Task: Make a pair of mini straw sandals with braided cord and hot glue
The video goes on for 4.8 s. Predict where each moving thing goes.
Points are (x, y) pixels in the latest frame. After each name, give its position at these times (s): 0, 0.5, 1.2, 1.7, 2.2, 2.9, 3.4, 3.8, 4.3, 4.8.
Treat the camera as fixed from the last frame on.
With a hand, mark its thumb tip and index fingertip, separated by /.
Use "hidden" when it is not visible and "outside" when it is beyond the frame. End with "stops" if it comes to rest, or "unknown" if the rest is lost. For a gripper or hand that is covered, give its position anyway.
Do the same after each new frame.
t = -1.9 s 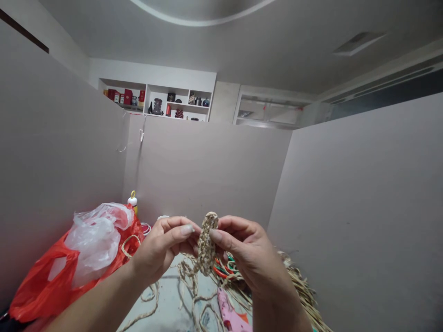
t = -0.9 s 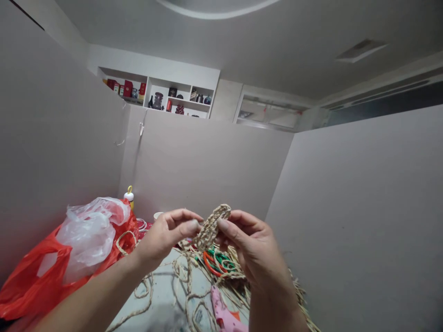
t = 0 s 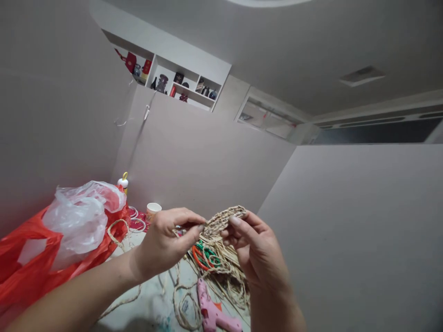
woven straw sandal sole with trailing braided cord: (223, 221) (223, 218) (248, 252) (223, 262) (221, 243) (222, 239) (225, 251) (223, 263) (218, 266) (222, 251)
left hand: (203, 226)/(211, 227) (211, 225)/(202, 221) (228, 257)/(218, 248) (210, 262)/(215, 267) (198, 212)/(195, 209) (218, 237)/(213, 235) (219, 243)/(215, 240) (218, 244)/(216, 239) (221, 244)/(210, 237) (190, 201)/(179, 224)
right hand: (230, 217)/(232, 219) (227, 233)/(227, 211) (253, 278)/(231, 216) (224, 265)/(227, 225) (226, 253)/(223, 247) (220, 246)/(218, 241) (231, 246)/(229, 257) (233, 249)/(226, 251) (212, 260)/(215, 264) (221, 240)/(222, 249)

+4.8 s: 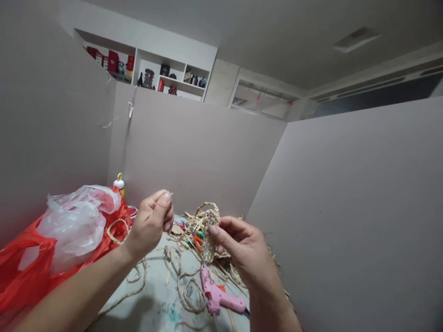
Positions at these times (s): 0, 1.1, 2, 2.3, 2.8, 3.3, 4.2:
woven straw sandal sole with trailing braided cord: (210, 236) (183, 242) (159, 282) (159, 282) (159, 282) (158, 286) (204, 254)
left hand: (172, 193)/(165, 216) (190, 211)/(192, 216) (208, 232)/(195, 242) (190, 207)/(191, 226) (169, 187)/(161, 215) (178, 212)/(184, 212) (211, 278)/(210, 259)
right hand: (207, 225)/(211, 234) (175, 233)/(179, 241) (206, 233)/(205, 240) (221, 224)/(220, 235) outside/(163, 328) (167, 296)/(171, 297) (213, 243)/(212, 228)

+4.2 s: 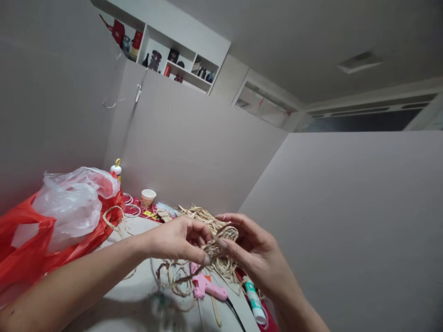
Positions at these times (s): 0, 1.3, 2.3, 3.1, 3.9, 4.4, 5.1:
woven straw sandal sole with trailing braided cord: (216, 245) (202, 207) (210, 209) (217, 209) (214, 226) (221, 233) (218, 235)
left hand: (213, 266)/(213, 250) (201, 218)/(200, 210) (194, 200)/(194, 188) (200, 207)/(197, 204) (207, 212)/(202, 216) (213, 225)/(208, 239) (210, 229)/(207, 236)
right hand: (218, 236)/(216, 221) (200, 225)/(199, 227) (207, 220)/(205, 221) (210, 217)/(208, 208) (213, 219)/(208, 219) (217, 220)/(213, 222) (217, 221)/(214, 228)

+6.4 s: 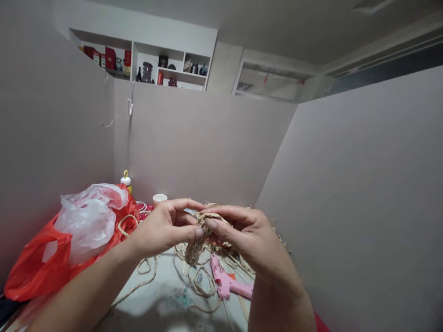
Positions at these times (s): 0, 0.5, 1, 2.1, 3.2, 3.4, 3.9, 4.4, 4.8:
woven straw sandal sole with trailing braided cord: (197, 243) (182, 226) (193, 240) hidden (187, 253) (180, 245) (173, 235) (175, 240) (176, 241)
left hand: (208, 235)/(209, 216) (193, 215)/(195, 208) (210, 232)/(206, 222) (226, 272)/(227, 292) (193, 264)/(192, 255) (187, 252)/(188, 252) (181, 242)/(181, 243) (183, 246)/(183, 247) (185, 250)/(184, 249)
right hand: (203, 222)/(199, 216) (197, 202)/(197, 203) (209, 214)/(220, 215) (257, 273)/(206, 272) (188, 273)/(191, 282) (177, 267)/(180, 270) (182, 243)/(186, 251) (186, 246)/(191, 252) (189, 247)/(191, 250)

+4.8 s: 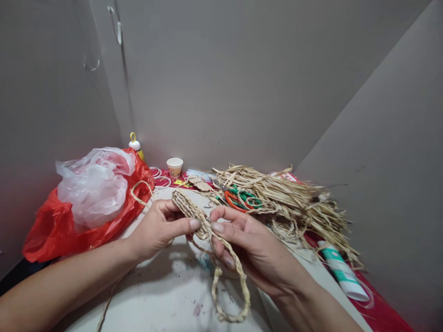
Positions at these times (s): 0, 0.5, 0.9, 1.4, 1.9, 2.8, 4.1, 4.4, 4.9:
woven straw sandal sole with trailing braided cord: (191, 213) (188, 213) (190, 215) (190, 216) (191, 214) (184, 206) stops
pink hot glue gun: (304, 275) (304, 275) (304, 275) (304, 275) (304, 275) (304, 275) (304, 275) (249, 246) (267, 254)
left hand: (203, 224)/(202, 223) (203, 224)/(198, 223) (203, 226)/(199, 225) (203, 228)/(200, 228) (204, 225)/(200, 223) (197, 212)/(190, 212) (194, 207)/(188, 210) (196, 213)/(191, 205) (194, 212)/(191, 208)
right hand: (209, 222)/(212, 223) (208, 230)/(209, 229) (210, 232)/(216, 242) (208, 231)/(213, 236) (205, 228)/(205, 238) (201, 228)/(200, 224) (242, 203)/(241, 209) (281, 263)/(257, 246) (283, 265)/(266, 240)

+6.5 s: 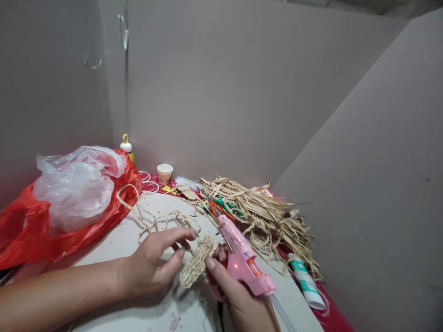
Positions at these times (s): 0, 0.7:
woven straw sandal sole with trailing braided cord: (197, 261) (185, 253)
pink hot glue gun: (242, 260) (257, 272)
left hand: (181, 248)/(196, 231) (196, 248)/(192, 241)
right hand: (207, 252)/(212, 263) (221, 260)/(217, 247)

